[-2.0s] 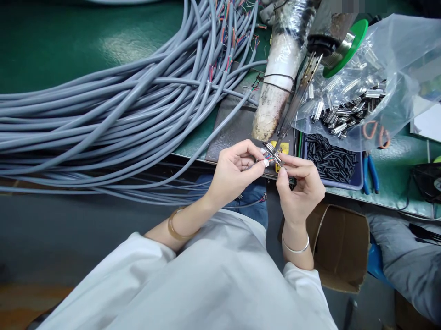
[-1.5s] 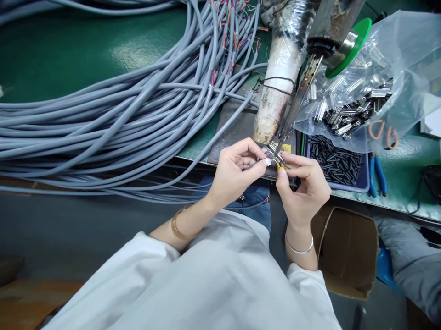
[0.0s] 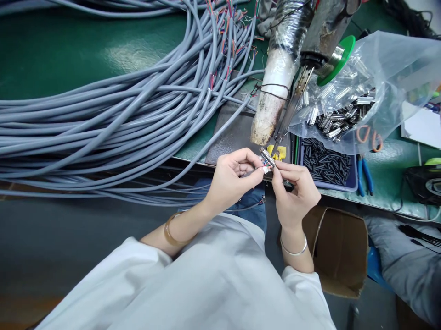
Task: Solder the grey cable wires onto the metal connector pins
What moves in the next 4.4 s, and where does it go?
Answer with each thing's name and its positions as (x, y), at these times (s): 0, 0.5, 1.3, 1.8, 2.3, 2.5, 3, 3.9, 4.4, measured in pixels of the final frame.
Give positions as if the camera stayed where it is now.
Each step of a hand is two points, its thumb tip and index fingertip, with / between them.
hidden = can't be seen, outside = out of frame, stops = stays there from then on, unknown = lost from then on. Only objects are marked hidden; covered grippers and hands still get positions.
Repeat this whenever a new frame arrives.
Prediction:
metal D-sub connector: (268, 159) (268, 156) (267, 157) (270, 161) (271, 157) (270, 156) (268, 157) (275, 197) (267, 182)
grey cable with stripped wires: (249, 170) (251, 165) (249, 165) (250, 169) (251, 165) (251, 164) (250, 165) (245, 202) (242, 188)
thin solder wire: hidden hidden hidden (293, 147) hidden hidden hidden (296, 156) (308, 171)
left hand: (270, 171)/(261, 171) (267, 165)/(261, 165) (266, 166)/(259, 165) (271, 170)/(260, 169) (268, 164)/(261, 164) (268, 162)/(261, 163) (268, 166)/(261, 165) (262, 208)/(263, 212) (257, 191)/(259, 185)
right hand: (275, 171)/(275, 175) (273, 168)/(274, 172) (270, 171)/(270, 174) (290, 177)/(296, 172) (275, 172)/(277, 176) (275, 170)/(278, 173) (275, 172)/(276, 175) (274, 183)/(280, 190) (326, 197)/(339, 193)

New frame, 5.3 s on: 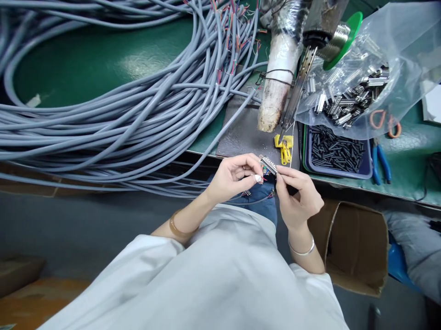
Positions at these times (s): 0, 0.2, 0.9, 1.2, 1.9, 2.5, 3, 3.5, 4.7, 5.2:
metal D-sub connector: (269, 167) (272, 165) (277, 146) (277, 145) (277, 146) (277, 142) (277, 147) (280, 215) (289, 174) (287, 172)
grey cable with stripped wires: (248, 176) (251, 175) (259, 155) (259, 153) (257, 155) (257, 155) (257, 158) (258, 210) (264, 180) (263, 179)
thin solder wire: (303, 147) (305, 146) hidden hidden hidden hidden hidden (342, 134) (307, 146) (308, 145)
left hand: (263, 180)/(260, 177) (266, 179)/(264, 176) (274, 154)/(270, 153) (274, 151)/(270, 151) (272, 152)/(269, 152) (273, 150)/(273, 151) (273, 156)/(272, 157) (265, 217)/(277, 221) (284, 179)/(278, 178) (282, 180)/(278, 178)
right hand: (277, 178)/(278, 179) (280, 174)/(281, 175) (282, 165)/(284, 169) (282, 163)/(285, 166) (281, 162)/(282, 166) (282, 155)/(283, 157) (281, 162)/(282, 165) (350, 165)/(346, 162) (305, 166)/(304, 168) (294, 167)/(294, 172)

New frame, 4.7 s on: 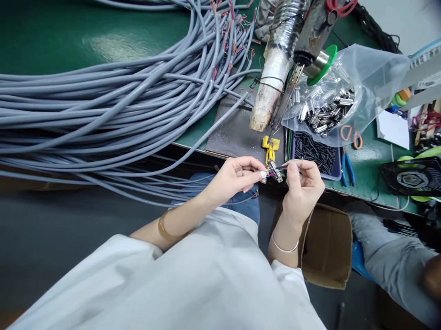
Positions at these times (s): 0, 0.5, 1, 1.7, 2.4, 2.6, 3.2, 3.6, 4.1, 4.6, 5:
metal D-sub connector: (275, 171) (273, 170) (273, 162) (264, 155) (264, 146) (266, 146) (266, 145) (263, 149) (266, 159) (258, 203) (258, 203)
grey cable with stripped wires: (252, 176) (250, 176) (249, 172) (244, 165) (243, 155) (242, 155) (243, 155) (242, 160) (245, 167) (237, 201) (237, 201)
grey cable with stripped wires: (230, 111) (230, 111) (230, 111) (230, 111) (230, 111) (230, 111) (230, 111) (230, 111) (230, 111) (230, 111) (231, 124)
thin solder wire: (291, 147) (292, 146) (293, 142) (300, 145) hidden hidden hidden hidden (290, 138) (302, 152) hidden
left hand: (270, 175)/(265, 175) (269, 177)/(265, 175) (262, 167)/(258, 169) (264, 162)/(254, 162) (268, 146)/(257, 149) (267, 145)/(258, 147) (266, 145)/(258, 148) (264, 150)/(257, 152) (265, 161)/(257, 163) (238, 148)/(239, 145) (218, 141)/(217, 135)
right hand: (289, 164)/(288, 166) (280, 164)/(279, 170) (275, 168)/(277, 157) (294, 166)/(300, 158) (273, 156)/(277, 161) (272, 155)/(276, 159) (270, 151)/(271, 152) (269, 156)/(269, 160) (279, 157)/(279, 158) (306, 178)/(323, 158) (325, 151)/(329, 154)

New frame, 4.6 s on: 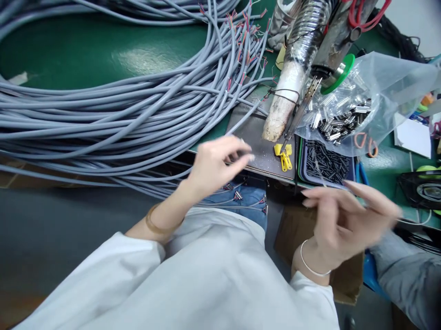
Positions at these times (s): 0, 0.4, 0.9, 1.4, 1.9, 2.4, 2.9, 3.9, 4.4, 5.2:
metal D-sub connector: hidden hidden hidden (307, 179) (279, 178) (285, 170) (299, 169) (283, 166) (282, 158) (282, 158)
grey cable with stripped wires: (244, 119) (244, 133) (271, 196) (251, 162) (257, 176) (253, 168) (256, 177) (253, 173) (256, 163) (255, 163)
left hand: (251, 157)/(251, 154) (233, 152)/(232, 146) (280, 202)/(288, 203) (271, 174)/(271, 163) (284, 191)/(279, 177) (272, 169)/(266, 162) (278, 177)/(270, 177) (271, 172)/(263, 174) (276, 162)/(264, 163) (275, 160)/(263, 162)
right hand: (321, 192)/(339, 173) (339, 161)/(343, 164) (334, 139)/(334, 139) (317, 178)/(325, 187) (286, 184)/(289, 193) (285, 188)/(278, 184) (299, 184)/(301, 184) (288, 179)/(290, 183) (288, 169)/(289, 174) (285, 171)/(286, 175)

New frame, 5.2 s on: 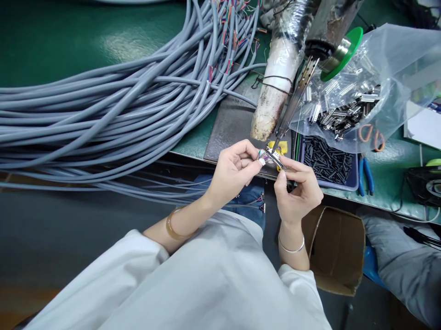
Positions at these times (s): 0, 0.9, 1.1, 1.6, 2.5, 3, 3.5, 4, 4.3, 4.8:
metal D-sub connector: (274, 159) (273, 156) (272, 156) (274, 174) (265, 192) (259, 180) (254, 179) (260, 182) (269, 174) (270, 170)
grey cable with stripped wires: (247, 163) (247, 163) (247, 164) (248, 171) (246, 180) (243, 176) (240, 174) (243, 180) (242, 176) (247, 176)
thin solder wire: hidden hidden hidden (300, 152) (292, 155) (295, 155) (294, 154) (292, 154) (299, 156) (293, 150)
left hand: (267, 161)/(254, 163) (266, 158)/(259, 162) (266, 159)/(258, 163) (265, 176)/(266, 171) (259, 188)/(263, 187) (261, 179)/(259, 174) (256, 176)/(258, 173) (265, 184)/(257, 180) (265, 178)/(254, 174) (268, 179)/(256, 176)
right hand: (278, 172)/(279, 178) (275, 169)/(276, 174) (274, 169)/(275, 173) (300, 177)/(302, 175) (270, 183)/(263, 174) (272, 188)/(267, 173) (268, 190)/(260, 182) (268, 182)/(266, 184) (308, 193)/(319, 187) (277, 181)/(278, 184)

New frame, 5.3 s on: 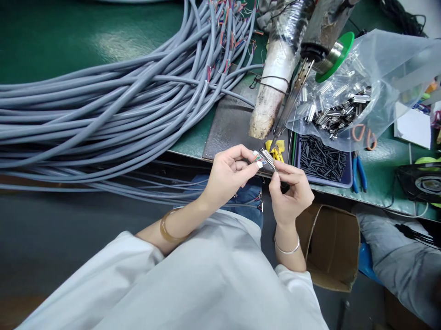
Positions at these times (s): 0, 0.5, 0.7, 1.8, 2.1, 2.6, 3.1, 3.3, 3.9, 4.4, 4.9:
metal D-sub connector: (267, 159) (269, 153) (272, 152) (270, 153) (270, 153) (269, 158) (269, 161) (269, 164) (265, 176) (265, 188) (262, 192)
grey cable with stripped wires: (244, 164) (246, 160) (247, 159) (247, 160) (247, 159) (246, 162) (245, 168) (244, 170) (245, 178) (245, 180) (244, 182)
thin solder wire: (291, 147) (289, 140) (288, 137) (289, 139) (288, 139) (290, 141) (290, 144) (294, 149) (294, 150) (291, 155) (290, 156)
left hand: (265, 163)/(254, 166) (266, 158)/(257, 159) (267, 156)/(258, 157) (265, 157)/(258, 157) (267, 157)/(258, 157) (265, 160)/(256, 158) (262, 168)/(257, 164) (262, 171)/(255, 170) (262, 180)/(258, 178) (255, 187)/(262, 181) (255, 190)/(265, 186)
right hand: (273, 175)/(274, 179) (275, 168)/(276, 173) (274, 167)/(275, 170) (273, 165)/(274, 170) (273, 165)/(274, 170) (269, 171)/(272, 176) (271, 175)/(273, 179) (278, 177)/(277, 176) (270, 179)/(267, 179) (271, 186)/(267, 173) (265, 187)/(262, 185)

